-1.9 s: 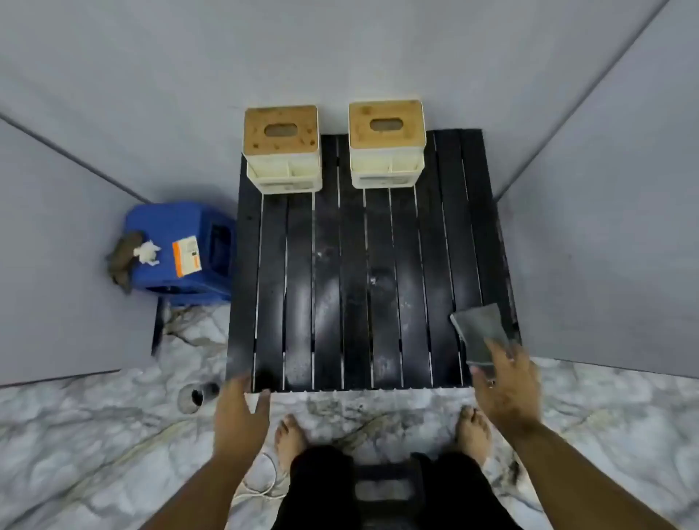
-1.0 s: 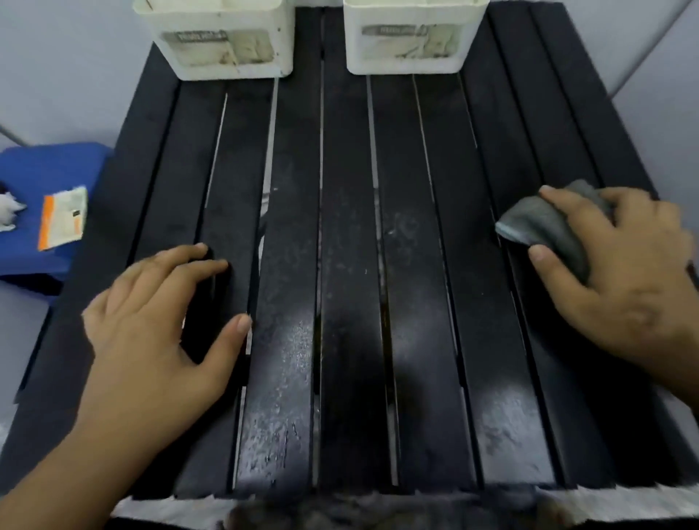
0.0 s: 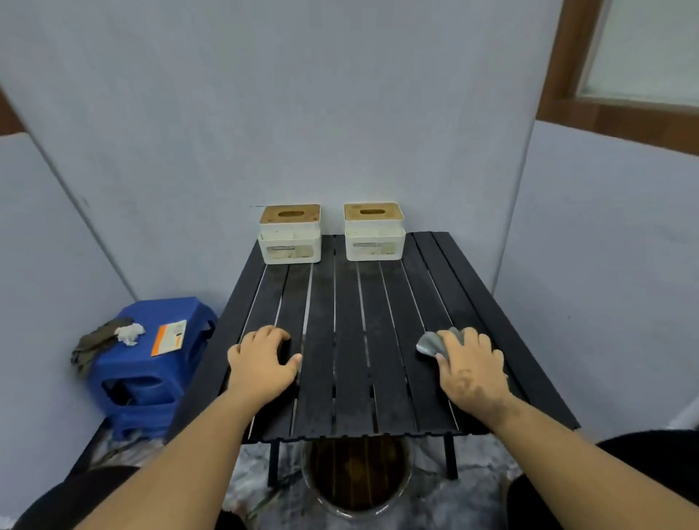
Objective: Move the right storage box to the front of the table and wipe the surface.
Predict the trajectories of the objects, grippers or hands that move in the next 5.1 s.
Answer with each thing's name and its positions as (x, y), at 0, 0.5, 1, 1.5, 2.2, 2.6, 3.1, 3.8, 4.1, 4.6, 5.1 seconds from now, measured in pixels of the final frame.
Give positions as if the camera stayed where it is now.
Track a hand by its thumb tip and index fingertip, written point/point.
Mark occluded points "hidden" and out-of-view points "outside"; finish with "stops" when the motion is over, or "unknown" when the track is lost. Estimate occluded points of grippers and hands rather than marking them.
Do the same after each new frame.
white storage box with wooden lid: (375, 232) (375, 232) (375, 232) (377, 249) (360, 337) stops
grey cleaning cloth: (438, 343) (426, 249) (409, 231) (418, 251) (417, 346) (425, 354) (314, 328) (334, 324) (317, 329) (335, 297) (326, 289)
left hand: (301, 354)/(290, 339) (347, 261)/(339, 244) (360, 244)/(348, 226) (358, 268)/(345, 241) (333, 376)/(313, 334) (321, 373)/(316, 368) (323, 371)/(317, 369) (327, 369)/(319, 366) (329, 368)/(319, 367) (329, 367)/(320, 364) (336, 367)/(320, 368)
right hand: (440, 361)/(445, 345) (424, 247)/(429, 238) (387, 235)/(393, 223) (391, 272)/(398, 243) (379, 375)/(394, 323) (418, 336)/(421, 311) (315, 325)/(310, 319) (330, 319)/(327, 307) (312, 333)/(304, 322) (326, 296)/(324, 287) (322, 284)/(320, 276)

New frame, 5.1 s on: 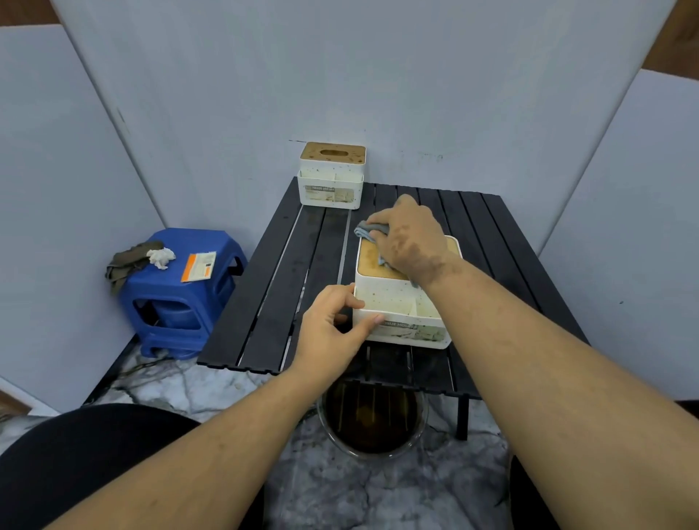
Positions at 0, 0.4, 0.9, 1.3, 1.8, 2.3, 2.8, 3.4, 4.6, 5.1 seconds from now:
grey cleaning cloth: (372, 232) (368, 266) (373, 268) (371, 235) (455, 259) (373, 274) (377, 271) (415, 239) (373, 239) (450, 281)
right hand: (369, 225)/(367, 216) (358, 261)/(348, 257) (368, 263)/(358, 257) (372, 234)/(365, 227) (443, 256)/(435, 250) (366, 267)/(356, 263) (369, 268)/(359, 264) (403, 239)/(399, 233) (366, 238)/(361, 230) (445, 288)/(434, 272)

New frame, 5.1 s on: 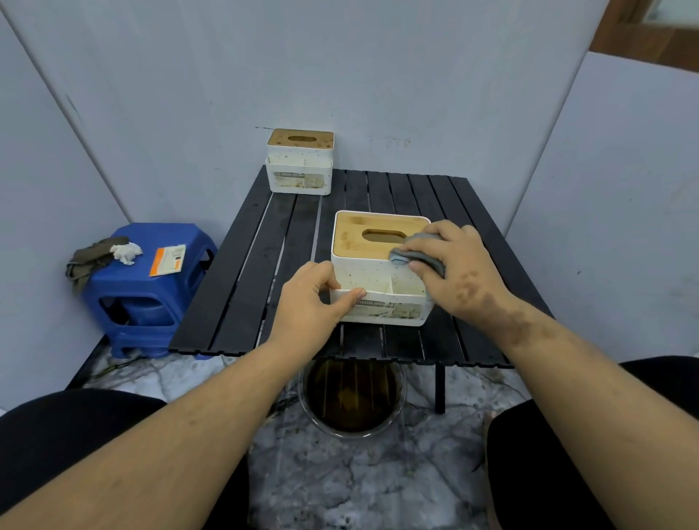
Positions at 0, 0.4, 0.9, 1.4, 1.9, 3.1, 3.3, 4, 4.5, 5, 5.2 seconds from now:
white storage box with wooden lid: (381, 268) (384, 270) (385, 270) (389, 270) (386, 253) (404, 234) (403, 235) (390, 233) stops
grey cleaning cloth: (416, 255) (368, 253) (362, 221) (448, 261) (459, 238) (460, 245) (451, 229) (440, 224) (443, 228) (439, 200) (436, 201)
left hand: (360, 291)/(335, 297) (362, 293)/(335, 298) (360, 290)/(334, 297) (359, 292)/(339, 293) (341, 246)/(336, 242) (392, 192)/(392, 183) (392, 244)/(389, 220) (379, 237)/(378, 217) stops
right hand: (412, 262)/(401, 247) (363, 249)/(355, 240) (353, 217)/(349, 209) (432, 258)/(416, 246) (438, 235)/(428, 221) (444, 237)/(444, 213) (435, 233)/(443, 204) (419, 230)/(432, 207) (426, 235)/(439, 214) (425, 204)/(436, 187) (419, 202)/(432, 187)

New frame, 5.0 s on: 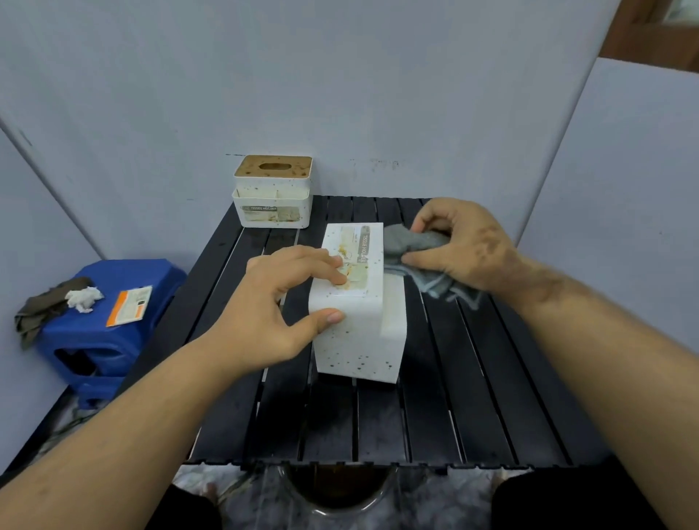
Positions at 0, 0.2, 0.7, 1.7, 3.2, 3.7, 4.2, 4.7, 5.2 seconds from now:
grey cleaning cloth: (421, 255) (419, 254) (418, 250) (445, 279) (446, 267) (389, 276) (390, 264) (346, 261) (379, 217)
left hand: (340, 311)/(340, 282) (339, 313)/(339, 283) (339, 314)/(341, 284) (350, 317)/(348, 285) (345, 315)/(333, 262) (332, 306)/(320, 292) (369, 326)/(317, 280) (373, 317)/(324, 277) (374, 317)/(330, 270)
right hand: (404, 260)/(416, 238) (398, 254)/(413, 236) (397, 252)/(412, 234) (437, 284)/(446, 262) (441, 273)/(458, 243) (393, 274)/(386, 252) (390, 264)/(387, 242) (343, 271)/(338, 250) (363, 217)/(373, 199)

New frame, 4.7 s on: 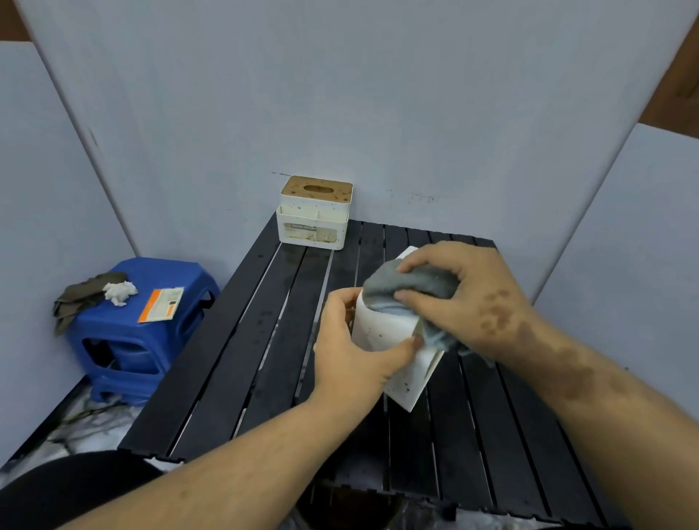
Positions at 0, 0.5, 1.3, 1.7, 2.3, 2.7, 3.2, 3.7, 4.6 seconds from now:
white storage box with wooden lid: (398, 328) (410, 319) (419, 324) (418, 324) (414, 336) (423, 328) (423, 328) (416, 335) (425, 335)
grey cleaning cloth: (405, 288) (432, 250) (452, 252) (452, 253) (415, 268) (470, 262) (441, 247) (408, 295) (455, 290)
left hand: (422, 346)/(378, 301) (421, 345)/(382, 295) (420, 350)/(384, 296) (420, 347)/(383, 292) (421, 347)/(386, 295) (418, 355)/(385, 300) (421, 354)/(387, 302) (439, 352)/(393, 299) (454, 349)/(400, 304)
right hand: (400, 298)/(399, 278) (416, 248)/(428, 232) (439, 252)/(451, 235) (442, 254)/(454, 237) (409, 274)/(415, 257) (459, 250)/(462, 256) (435, 248)/(441, 234) (406, 310)/(403, 280) (447, 297)/(455, 277)

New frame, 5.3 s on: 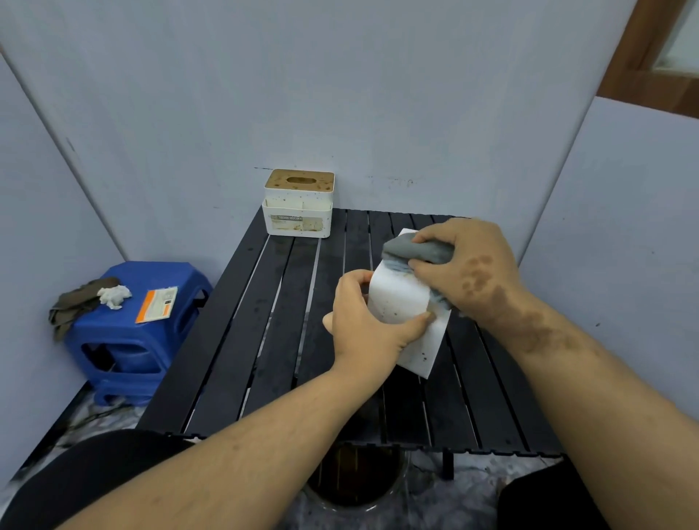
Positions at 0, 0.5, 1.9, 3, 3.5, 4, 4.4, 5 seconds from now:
white storage box with wooden lid: (410, 304) (411, 304) (433, 316) (396, 284) (371, 284) (379, 274) (383, 273) (390, 279)
grey cleaning cloth: (416, 255) (431, 257) (546, 307) (448, 264) (398, 261) (452, 252) (447, 244) (432, 230)
left hand: (441, 314)/(384, 277) (434, 315)/(381, 282) (386, 299)/(456, 297) (405, 309)/(370, 251) (401, 306)/(363, 255) (395, 310)/(361, 253) (395, 321)/(363, 262) (391, 334)/(369, 264)
right hand: (413, 257)/(409, 238) (423, 265)/(426, 245) (523, 313)/(530, 295) (433, 264)/(445, 247) (391, 271)/(393, 246) (437, 256)/(442, 240) (436, 246)/(442, 232) (423, 231)/(428, 217)

